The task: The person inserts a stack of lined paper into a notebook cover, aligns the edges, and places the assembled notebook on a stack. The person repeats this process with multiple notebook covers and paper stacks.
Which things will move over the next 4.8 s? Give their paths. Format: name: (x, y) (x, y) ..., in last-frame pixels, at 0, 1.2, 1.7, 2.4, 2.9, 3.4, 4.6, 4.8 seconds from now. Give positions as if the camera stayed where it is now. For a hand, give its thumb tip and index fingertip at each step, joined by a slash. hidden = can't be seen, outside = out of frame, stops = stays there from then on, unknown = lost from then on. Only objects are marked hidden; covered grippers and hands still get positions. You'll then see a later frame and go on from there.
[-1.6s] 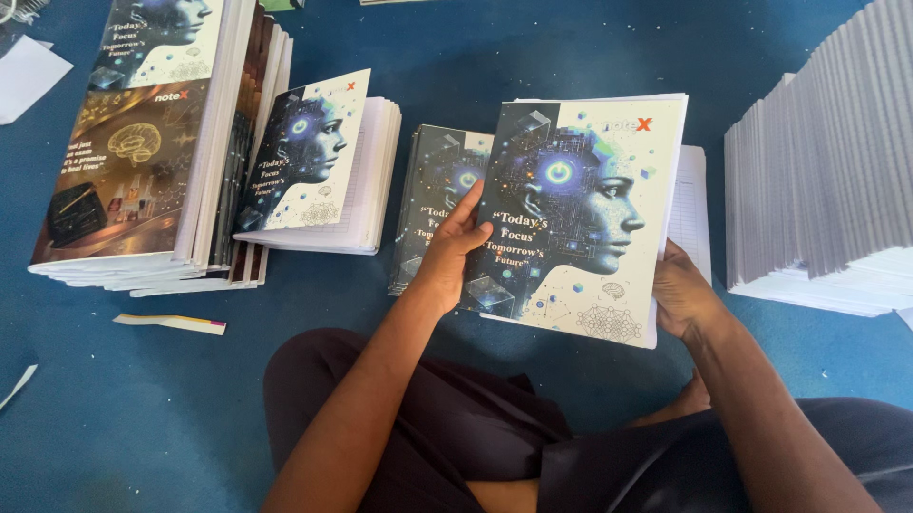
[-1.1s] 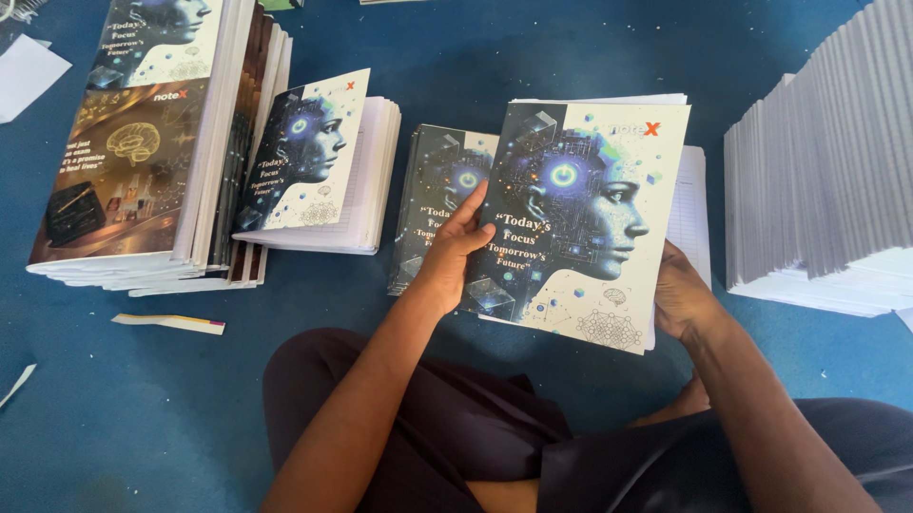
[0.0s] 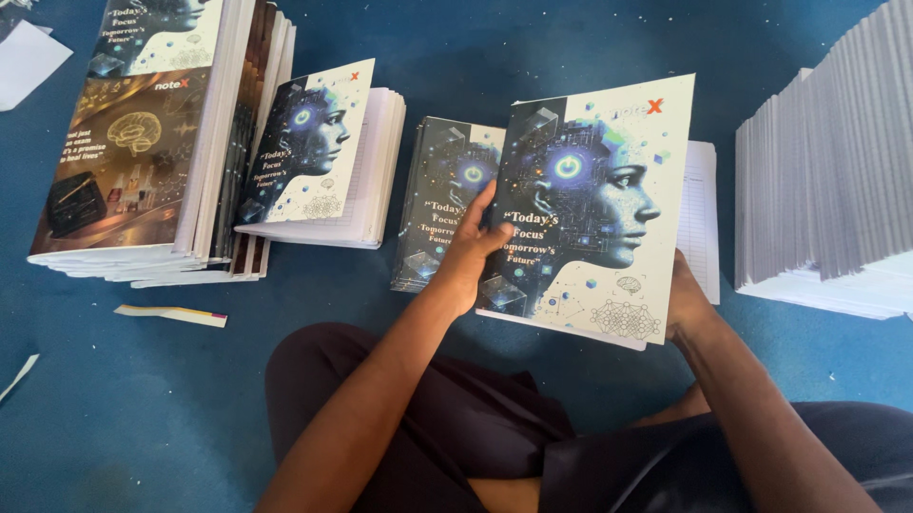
notebook with blue robot-face cover: (585, 209) (565, 211) (562, 197) (348, 102) (294, 127) (322, 146) (313, 142) (311, 151)
left hand: (514, 226)/(497, 183) (506, 225)/(510, 208) (478, 202)/(494, 195) (458, 211)/(478, 219) (469, 217)/(491, 222) (475, 212)/(500, 216) (478, 214)/(494, 217) (481, 215)/(490, 217)
right hand: (621, 262)/(616, 245) (656, 226)/(634, 218) (620, 236)/(615, 206) (410, 130)/(410, 105) (343, 155)/(349, 134) (367, 168)/(370, 153) (352, 150)/(391, 120) (381, 140)/(412, 107)

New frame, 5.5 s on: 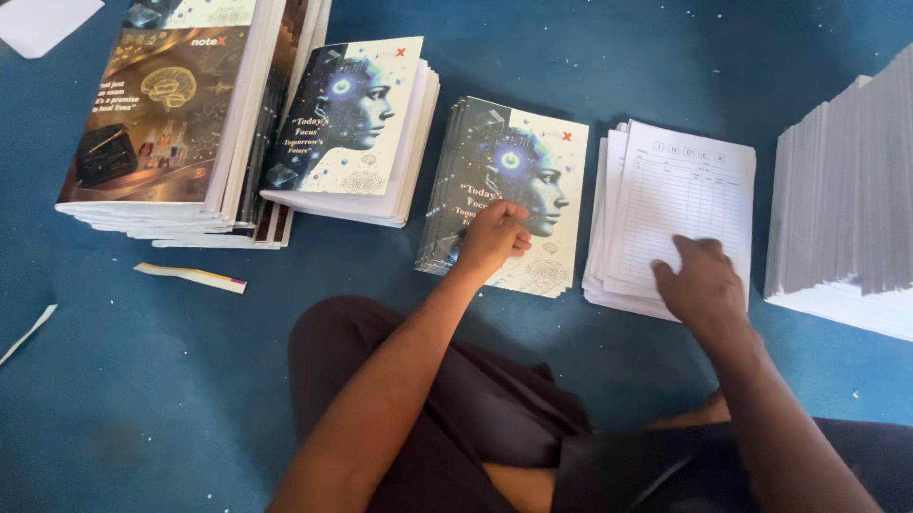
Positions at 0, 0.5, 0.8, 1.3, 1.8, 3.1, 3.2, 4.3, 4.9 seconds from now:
folded white index sheet: (685, 208) (685, 208) (692, 213) (699, 191) (662, 199) (662, 206) (665, 206) (680, 208) (688, 207)
left hand: (518, 220)/(526, 217) (546, 264)/(568, 237) (576, 278)/(601, 242) (576, 255)/(580, 232) (552, 219)/(552, 228) (527, 238)/(518, 230) (527, 235)/(520, 228) (537, 229)/(537, 226) (541, 231)/(540, 227)
right hand: (659, 264)/(681, 239) (674, 278)/(740, 289) (670, 279)/(717, 293) (658, 262)/(686, 231) (650, 234)/(644, 222) (671, 253)/(686, 243) (686, 243)/(696, 236) unknown

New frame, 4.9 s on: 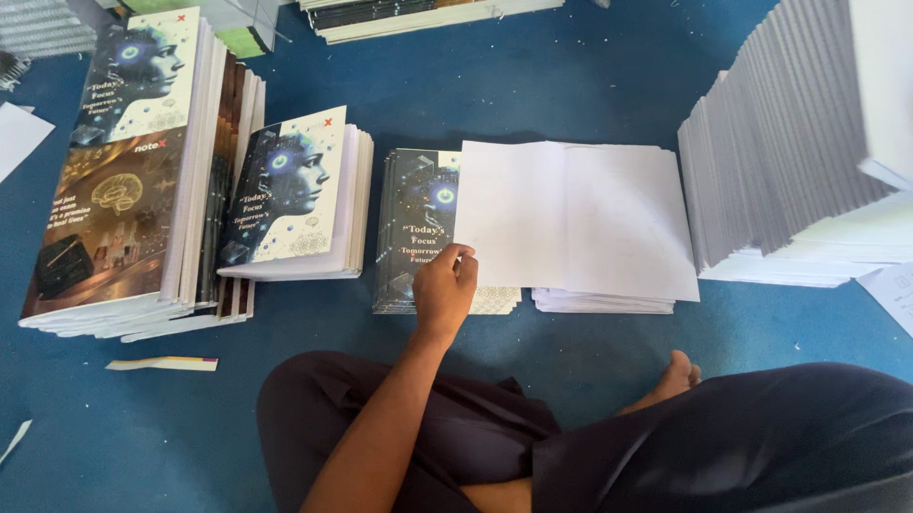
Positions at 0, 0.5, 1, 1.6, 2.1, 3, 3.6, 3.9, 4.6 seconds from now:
folded white index sheet: (566, 217) (573, 216) (537, 215) (545, 193) (545, 193) (545, 193) (516, 200) (534, 210) (537, 210)
bunch of folded lined paper: (845, 76) (819, 87) (629, 136) (616, 143) (600, 100) (577, 170) (609, 192) (638, 188) (627, 201)
left hand: (471, 257)/(471, 253) (471, 257)/(472, 253) (467, 255)/(471, 249) (554, 221)/(558, 208) (672, 167)/(620, 159) (534, 171)/(550, 160) (498, 214)/(482, 218) (479, 261)/(428, 234) (475, 265)/(427, 246)

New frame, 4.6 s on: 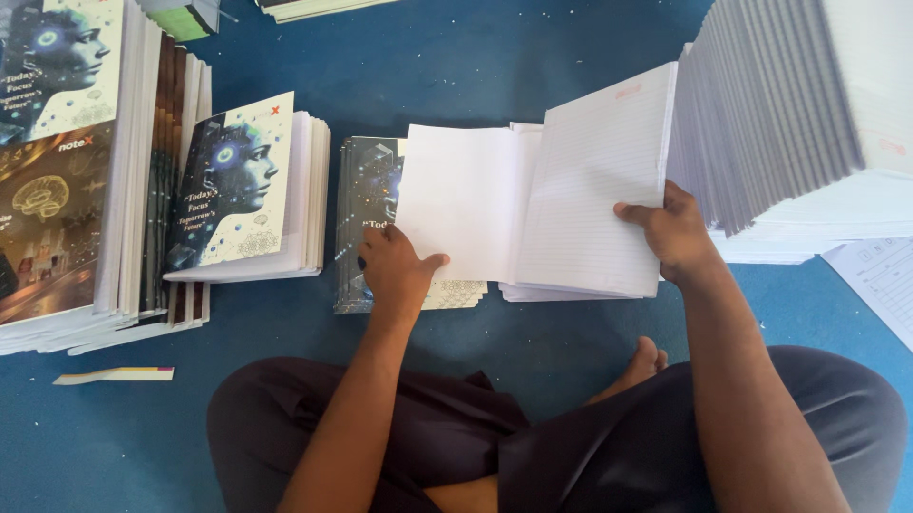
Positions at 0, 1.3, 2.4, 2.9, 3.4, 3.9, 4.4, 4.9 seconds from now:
folded white index sheet: (499, 204) (563, 198) (564, 193) (558, 194) (554, 196) (548, 201) (540, 202) (544, 188)
bunch of folded lined paper: (596, 190) (637, 176) (645, 176) hidden hidden hidden hidden hidden
left hand: (444, 259)/(394, 241) (527, 268)/(531, 238) (496, 215)/(486, 187) (493, 214)/(482, 184) (491, 212)/(480, 184) (480, 208)/(491, 205) (485, 207)/(496, 208) (493, 187)/(507, 184)
right hand: (622, 207)/(633, 189) (609, 213)/(611, 203) (602, 210)/(600, 196) (600, 216)/(596, 201) (597, 218)/(596, 201) (588, 220)/(582, 202) (585, 212)/(575, 205) (585, 201)/(567, 212)

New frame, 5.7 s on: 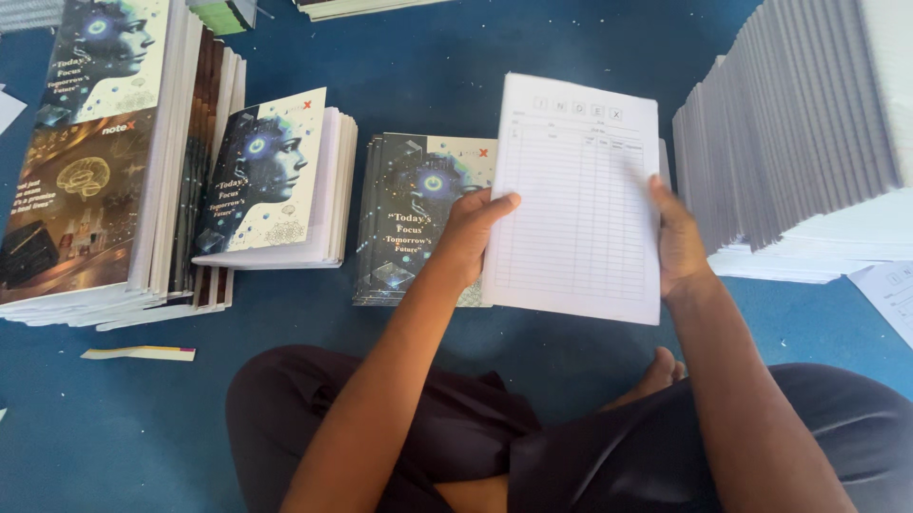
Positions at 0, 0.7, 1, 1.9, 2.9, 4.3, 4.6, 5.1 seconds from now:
folded white index sheet: (576, 200) (586, 202) (591, 209) (601, 213) (575, 213) hidden hidden hidden
blue robot-face notebook cover: (427, 214) (427, 214) (427, 214) (431, 216) (459, 208) (522, 221) stops
left hand: (513, 198)/(527, 194) (478, 274)/(470, 238) (461, 313)/(459, 254) (448, 271)/(444, 267) (412, 231)/(378, 217) (443, 222)/(445, 195) stops
right hand: (650, 182)/(617, 189) (619, 219)/(623, 201) (628, 221)/(631, 204) (631, 222)/(634, 205) (582, 227)/(585, 209) (573, 240)/(573, 213) (571, 242)/(571, 215) (568, 241)/(566, 216)

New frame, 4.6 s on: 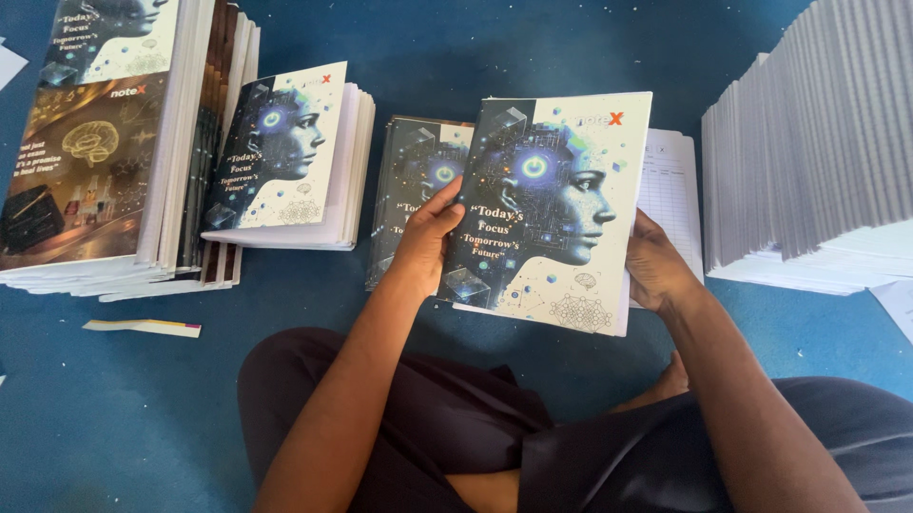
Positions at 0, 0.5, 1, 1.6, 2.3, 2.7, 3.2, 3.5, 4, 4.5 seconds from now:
blue robot-face notebook cover: (546, 211) (550, 213) (552, 210) (556, 206) (556, 206) (546, 204) (506, 197) (465, 178) (316, 144) (294, 147)
left hand: (463, 208)/(465, 180) (465, 210)/(467, 183) (470, 210)/(469, 182) (488, 216)/(474, 182) (491, 217)/(495, 203) (482, 215)/(486, 201) (444, 202)/(449, 188) (390, 187)/(394, 175) (250, 182)/(255, 167) (222, 175)/(211, 155)
right hand: (593, 234)/(593, 207) (590, 233)/(587, 208) (591, 236)/(592, 216) (588, 251)/(597, 221) (602, 233)/(602, 216) (593, 235)/(593, 207) (564, 242)/(554, 223) (518, 229)/(517, 195) (367, 188)/(369, 161) (331, 193)/(348, 145)

